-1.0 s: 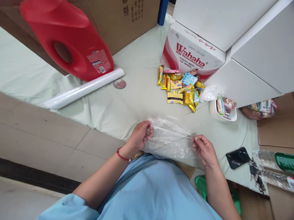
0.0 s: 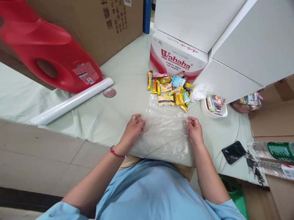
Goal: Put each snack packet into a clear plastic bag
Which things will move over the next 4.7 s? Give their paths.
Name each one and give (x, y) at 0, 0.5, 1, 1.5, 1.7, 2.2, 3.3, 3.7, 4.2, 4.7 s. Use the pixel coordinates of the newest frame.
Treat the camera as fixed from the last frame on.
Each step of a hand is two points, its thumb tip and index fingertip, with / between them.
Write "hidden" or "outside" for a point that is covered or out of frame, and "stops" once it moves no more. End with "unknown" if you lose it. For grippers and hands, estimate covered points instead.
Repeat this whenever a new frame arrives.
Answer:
clear plastic wrap sheet: (165, 130) (169, 132) (159, 137) stops
yellow snack packet: (180, 97) (180, 97) (179, 96) (161, 126) (157, 124) (173, 121) (154, 125) stops
light blue snack packet: (187, 97) (187, 97) (187, 97) (187, 97) (187, 97) (187, 97) (187, 97) (185, 96) (169, 124) (166, 123)
left hand: (145, 118)/(142, 114) (149, 127)/(152, 117) stops
right hand: (187, 119)/(189, 118) (191, 125)/(193, 122) (177, 99)/(184, 95) (165, 131)/(162, 121) (160, 133)/(157, 122) (175, 128)/(174, 118) (182, 106)/(183, 98) (189, 98)/(191, 96) (171, 123)/(173, 124) (171, 125)/(173, 124)

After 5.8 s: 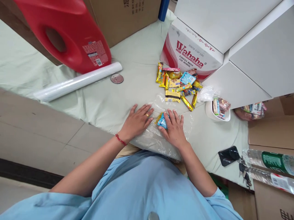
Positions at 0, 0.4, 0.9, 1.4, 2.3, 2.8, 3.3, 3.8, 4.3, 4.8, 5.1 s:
clear plastic wrap sheet: (162, 130) (168, 126) (170, 127) (166, 128) (167, 121) (174, 122) (171, 116) (171, 115) (163, 116) (167, 120) (167, 121)
light blue snack packet: (163, 121) (173, 122) stops
left hand: (152, 119)/(154, 110) (143, 125)/(151, 119) (135, 128)/(150, 124) (144, 122)/(145, 124) (154, 132)/(163, 124) (167, 123)/(170, 121) (168, 122)/(169, 121) (166, 123)/(169, 121) (163, 124)/(164, 126) (141, 102)/(144, 103) (164, 102)/(161, 98)
right hand: (159, 126)/(162, 112) (166, 162)/(167, 145) (177, 148)/(171, 142) (178, 148)/(174, 146) (182, 119)/(183, 125) (190, 114)/(188, 115) (171, 109)/(174, 106) (171, 104)/(173, 105) (166, 123)/(160, 117) (163, 129)/(155, 125) (162, 129)/(154, 125)

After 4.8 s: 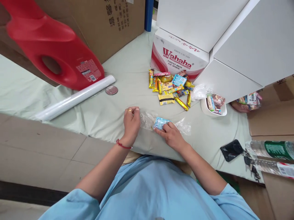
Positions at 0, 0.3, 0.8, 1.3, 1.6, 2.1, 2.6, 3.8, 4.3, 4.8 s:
clear plastic wrap sheet: (162, 123) (163, 124) (165, 122) (167, 121) (167, 122) (156, 119) hidden (220, 107) (222, 107) (221, 104)
light blue snack packet: (161, 123) (161, 123) (161, 123) (165, 118) (164, 118) (155, 119) hidden hidden hidden hidden
left hand: (136, 109)/(139, 109) (158, 106)/(155, 103) (154, 122)/(153, 123) (164, 131)/(168, 126) (163, 132)/(169, 125) (162, 134)/(166, 133) (156, 144)/(162, 139) (152, 139)/(158, 133) stops
right hand: (162, 131)/(153, 129) (160, 132)/(153, 129) (161, 131)/(155, 131) (176, 129)/(174, 122) (179, 128)/(180, 126) (161, 113)/(160, 113) (157, 122)/(157, 117) (224, 100)/(222, 97) (231, 98)/(227, 102) (217, 107)/(223, 102)

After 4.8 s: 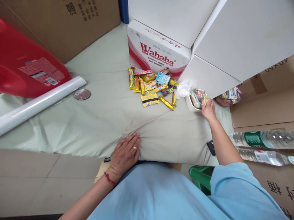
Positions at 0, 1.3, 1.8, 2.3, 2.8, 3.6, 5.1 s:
clear plastic wrap sheet: (205, 101) (214, 107) stops
clear plastic wrap sheet: hidden (186, 88) (195, 101) (157, 133) (157, 134) (150, 138) (160, 136)
left hand: (136, 145)/(142, 138) (136, 146)/(143, 139) (135, 146)/(142, 141) (155, 143)/(154, 139) (154, 142)/(156, 142) (148, 137)/(147, 141) (148, 141)/(146, 136)
right hand: (202, 104)/(208, 99) (186, 94)/(185, 89) (188, 109)/(192, 110) (156, 139)/(159, 138) (156, 140)/(158, 141) (156, 141)/(154, 141) (162, 137)/(163, 136)

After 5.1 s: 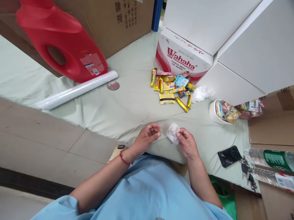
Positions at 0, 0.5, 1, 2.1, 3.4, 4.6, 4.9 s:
clear plastic wrap sheet: (173, 133) (164, 136) (166, 136) (173, 125) (174, 123) (158, 130) (168, 130)
left hand: (163, 133)/(160, 130) (164, 133)/(160, 135) (158, 125)/(154, 126) (153, 115)/(149, 117) (169, 122)/(165, 124) (153, 119)/(152, 119) (157, 120)/(160, 114)
right hand: (176, 133)/(175, 133) (173, 134)/(172, 134) (180, 130)/(182, 131) (194, 129)/(195, 131) (192, 138)/(191, 137) (177, 118)/(177, 119) (187, 126)/(186, 122)

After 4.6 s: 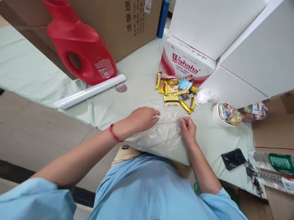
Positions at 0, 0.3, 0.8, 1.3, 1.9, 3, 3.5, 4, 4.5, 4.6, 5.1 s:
clear plastic wrap sheet: (164, 130) (173, 130) (175, 128) (172, 124) (168, 127) stops
light blue snack packet: (185, 84) (185, 84) (185, 84) (185, 84) (185, 84) (185, 84) (185, 85) (175, 108) (162, 131) stops
left hand: (159, 119)/(158, 120) (162, 121)/(165, 115) (162, 121)/(164, 113) (162, 121)/(163, 112) (161, 120)/(161, 110) stops
right hand: (181, 120)/(181, 120) (191, 127)/(189, 124) (205, 126)/(201, 125) (195, 115)/(195, 112) (178, 146)/(175, 136) (192, 103)/(190, 102) (192, 87)/(192, 86) (182, 108)/(185, 110) (194, 98)/(193, 99) (196, 96)/(194, 95) (197, 92)/(196, 95)

